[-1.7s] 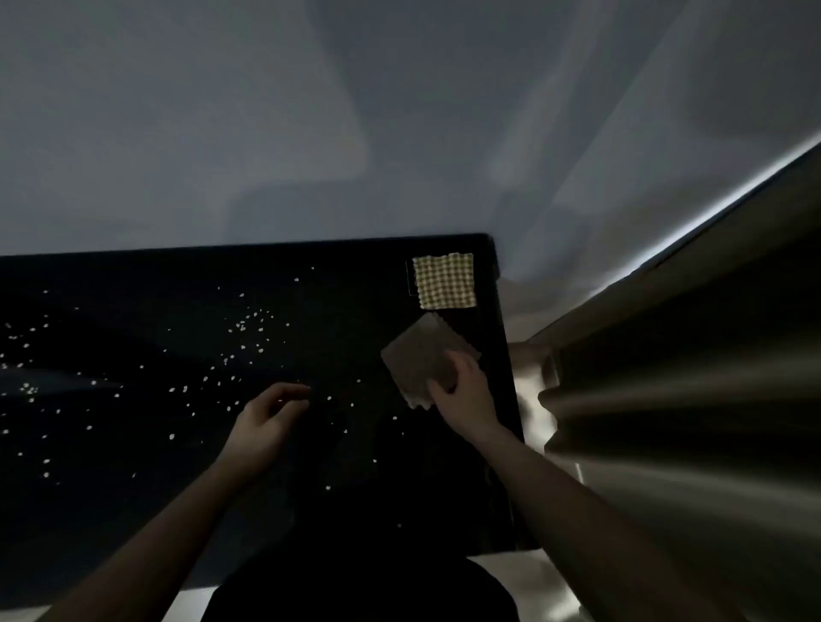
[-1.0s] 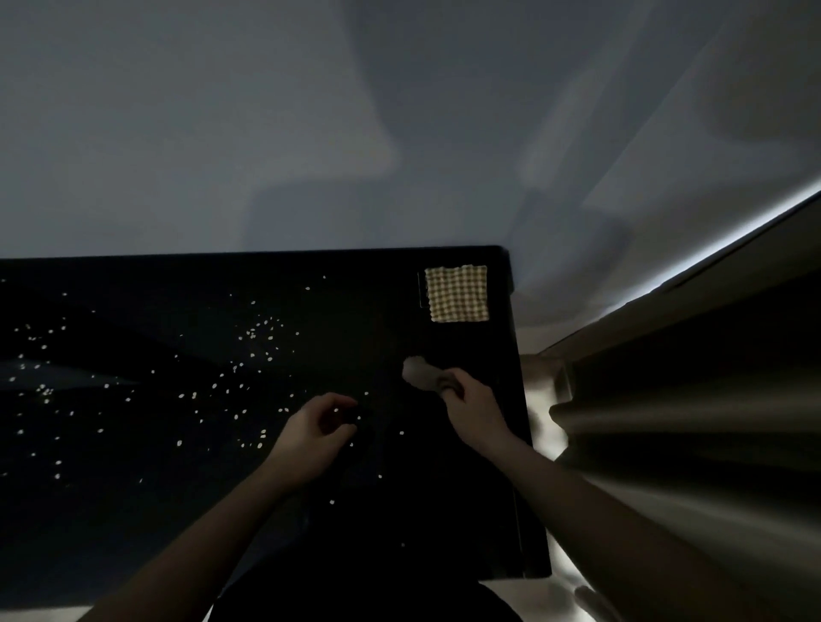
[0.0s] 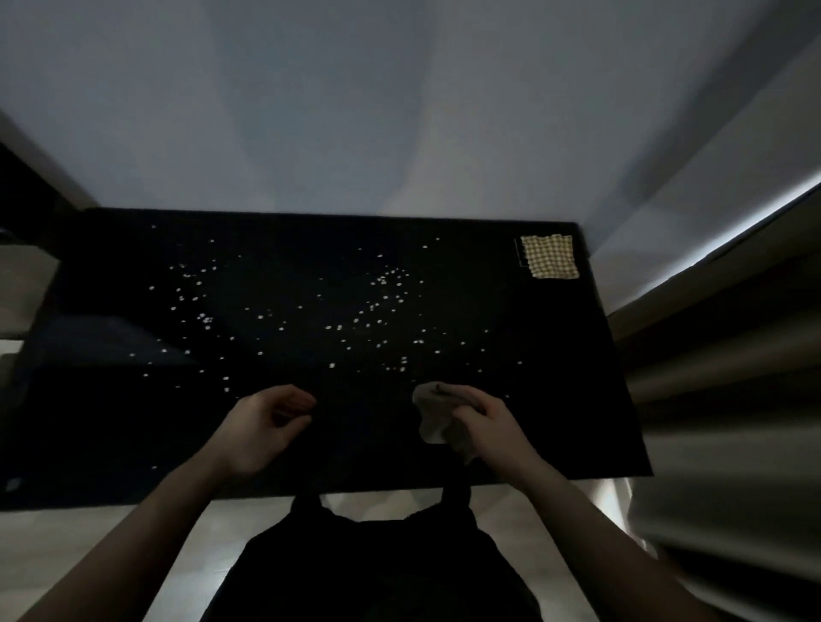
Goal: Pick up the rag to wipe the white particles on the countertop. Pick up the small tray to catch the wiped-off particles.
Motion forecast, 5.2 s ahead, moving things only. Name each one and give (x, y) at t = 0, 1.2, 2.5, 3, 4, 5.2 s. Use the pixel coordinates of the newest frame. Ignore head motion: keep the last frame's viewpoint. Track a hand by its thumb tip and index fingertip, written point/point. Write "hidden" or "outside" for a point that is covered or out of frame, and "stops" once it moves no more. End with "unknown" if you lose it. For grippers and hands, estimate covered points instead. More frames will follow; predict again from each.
grey rag: (439, 413) (91, 483) (33, 348) (41, 349) (24, 378) (196, 365)
small black square tray: hidden (70, 383) (70, 383) (93, 386) (20, 425) hidden
left hand: (305, 424)/(315, 408) outside (11, 398)/(14, 403) (75, 409)/(61, 412) outside unknown
right hand: (453, 407)/(432, 388) (104, 474)/(100, 460) (9, 361)/(39, 333) (20, 371)/(48, 336) (11, 402)/(21, 369) (167, 377)/(195, 350)

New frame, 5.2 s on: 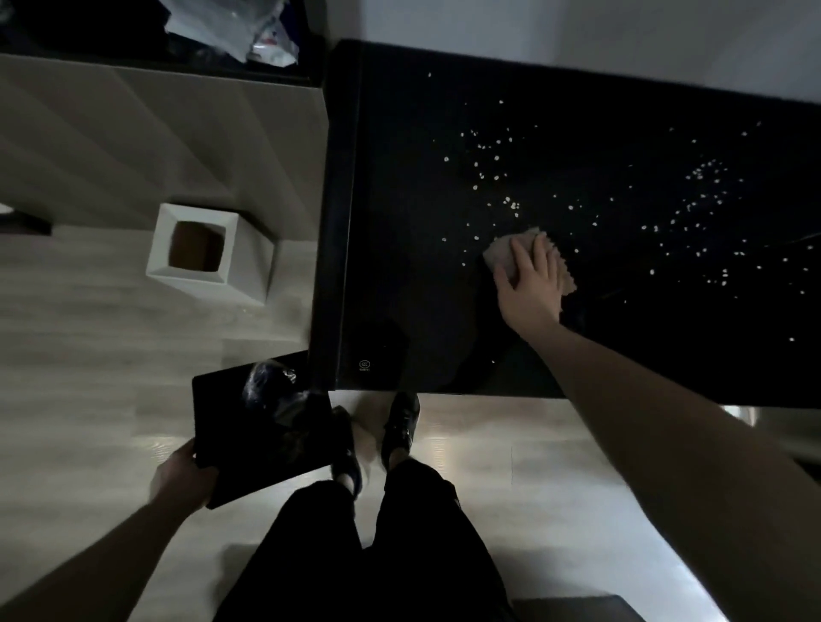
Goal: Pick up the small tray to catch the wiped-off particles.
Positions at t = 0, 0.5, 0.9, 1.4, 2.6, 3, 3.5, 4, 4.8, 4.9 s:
grey rag: (527, 259) (496, 305) (545, 298) (455, 390) (530, 285) (524, 198) (460, 310) (470, 339) (441, 390) (446, 412)
small black square tray: hidden (327, 453) (379, 451) (434, 439) (440, 433) (440, 426) (444, 426) (439, 433) stops
right hand: (496, 269)/(514, 241) (510, 322)/(503, 291) (542, 311)/(538, 280) (472, 396)/(442, 386) (548, 293)/(535, 268) (530, 210)/(520, 186) (471, 326)/(446, 301) (487, 336)/(474, 310) (460, 396)/(431, 390) (476, 415)/(442, 403)

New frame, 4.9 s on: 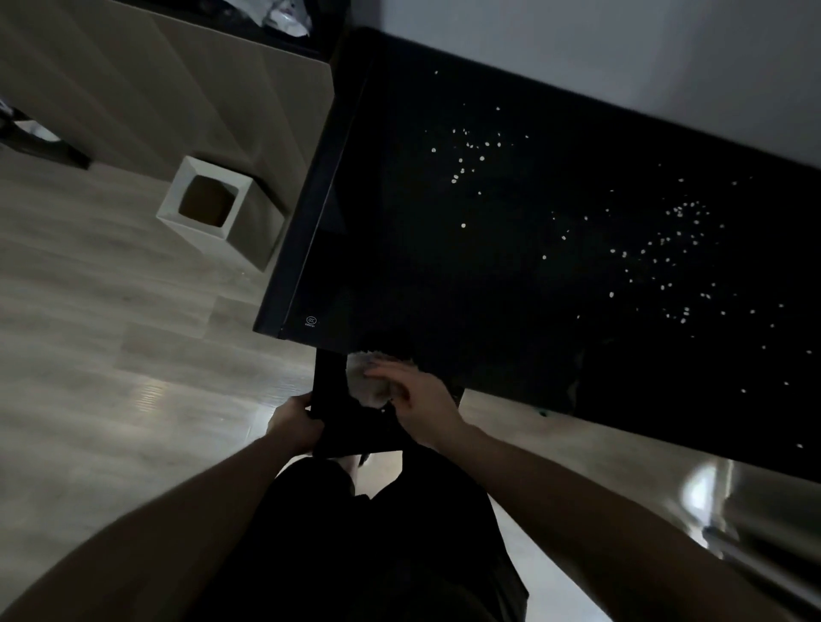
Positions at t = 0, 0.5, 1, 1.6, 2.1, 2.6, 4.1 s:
grey rag: (373, 378) (489, 203) (425, 279) (417, 299) (488, 129) (432, 223) (487, 76)
small black square tray: (372, 405) (374, 402) (377, 398) (375, 396) (385, 394) (378, 391) (373, 392)
right hand: (401, 388)/(372, 369) (496, 217)/(495, 188) (447, 297)/(429, 273) (436, 317)/(424, 282) (497, 146)/(493, 115) (444, 255)/(422, 226) (494, 88)/(494, 64)

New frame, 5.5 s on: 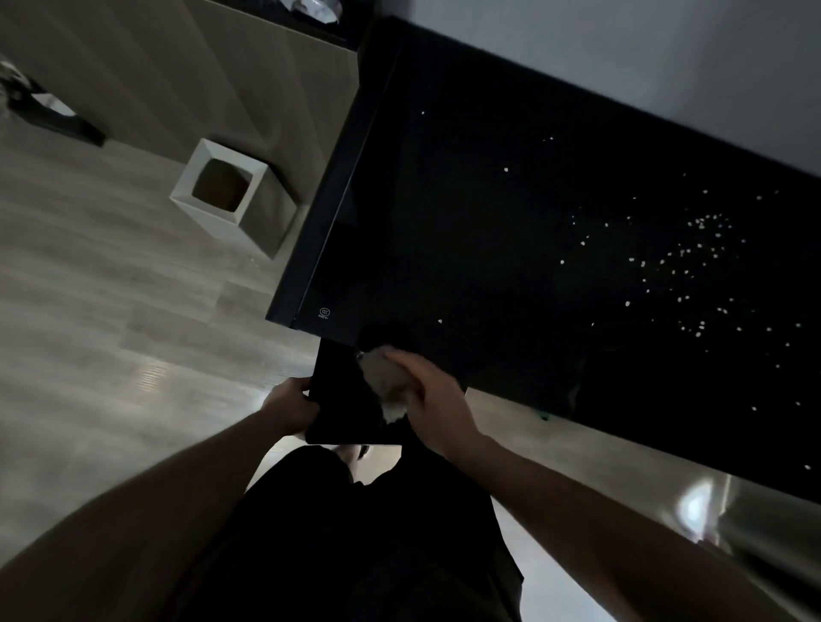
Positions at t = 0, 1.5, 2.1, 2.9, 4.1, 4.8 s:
grey rag: (386, 380) (411, 343) (461, 183) (403, 235) (668, 293) (570, 344)
small black square tray: (368, 398) (377, 393) (379, 391) (381, 392) (437, 426) (479, 436)
left hand: (315, 408)/(327, 386) (316, 404)/(329, 381) (322, 404)/(336, 383) (323, 403)/(334, 380) (378, 430)/(388, 404) (426, 449)/(429, 421)
right hand: (406, 392)/(387, 349) (428, 365)/(406, 334) (469, 199)/(468, 164) (427, 257)/(397, 234) (672, 316)/(681, 281) (576, 372)/(566, 338)

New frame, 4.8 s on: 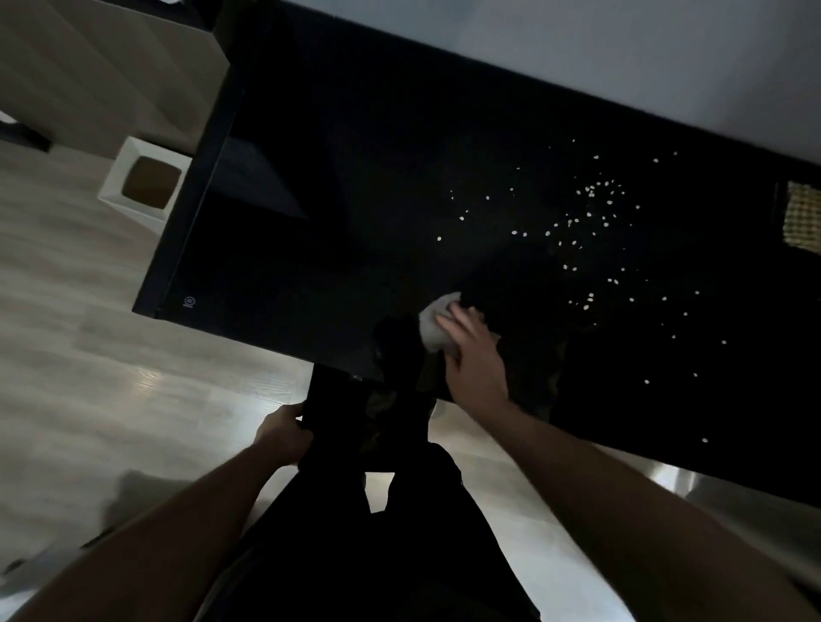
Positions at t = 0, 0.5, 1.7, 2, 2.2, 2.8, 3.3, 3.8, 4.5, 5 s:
grey rag: (444, 323) (392, 393) (427, 252) (388, 368) (386, 405) (626, 288) (480, 344) (461, 419) (724, 369) (523, 418)
small black square tray: (367, 421) (355, 415) (374, 409) (374, 420) (379, 424) (391, 423) (394, 423) (397, 431) (463, 449) (486, 453)
left hand: (304, 434)/(318, 407) (301, 419)/(312, 394) (321, 419)/(328, 400) (319, 423)/(333, 398) (326, 425)/(338, 402) (334, 427)/(345, 405) (341, 422)/(348, 400) (345, 433)/(353, 415) (413, 463)/(409, 446) (445, 469)/(439, 448)
right hand: (451, 351)/(439, 317) (398, 413)/(394, 375) (436, 278)/(421, 248) (405, 387)/(381, 365) (411, 421)/(388, 396) (626, 306)/(630, 283) (475, 376)/(475, 339) (469, 450)/(470, 406) (723, 391)/(721, 371) (537, 446)/(518, 417)

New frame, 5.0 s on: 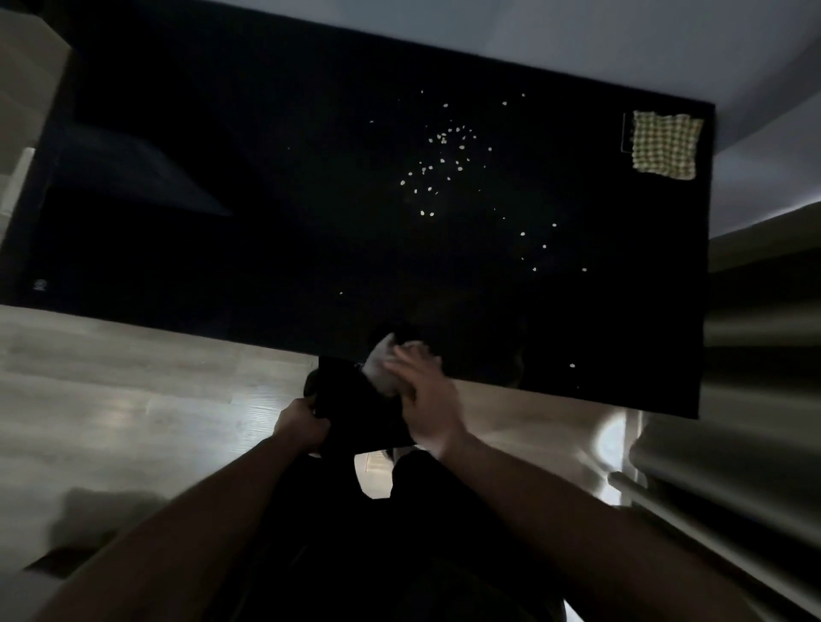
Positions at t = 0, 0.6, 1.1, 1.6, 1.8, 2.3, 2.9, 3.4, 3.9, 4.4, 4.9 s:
grey rag: (390, 363) (608, 333) (471, 364) (511, 298) (610, 245) (554, 240) (391, 379) (522, 197) (438, 270) (399, 362) (439, 166)
small black square tray: (373, 408) (385, 409) (390, 408) (393, 408) (392, 409) (393, 405) (386, 404) (390, 405) (389, 399) (381, 403) (366, 401)
left hand: (324, 425)/(328, 409) (330, 427)/(336, 409) (335, 419)/(339, 400) (338, 418)/(341, 402) (336, 420)/(339, 403) (340, 417)/(340, 400) (340, 416)/(340, 401) (335, 417)/(336, 404) (335, 413)/(336, 399) (328, 413)/(329, 398) (311, 407)/(314, 389)
right hand: (404, 388)/(385, 364) (609, 362)/(615, 329) (470, 398)/(465, 363) (520, 323)/(519, 291) (612, 270)/(614, 245) (545, 268)/(546, 242) (415, 400)/(390, 377) (529, 215)/(529, 187) (447, 300)/(426, 271) (424, 377)/(395, 351) (449, 180)/(444, 155)

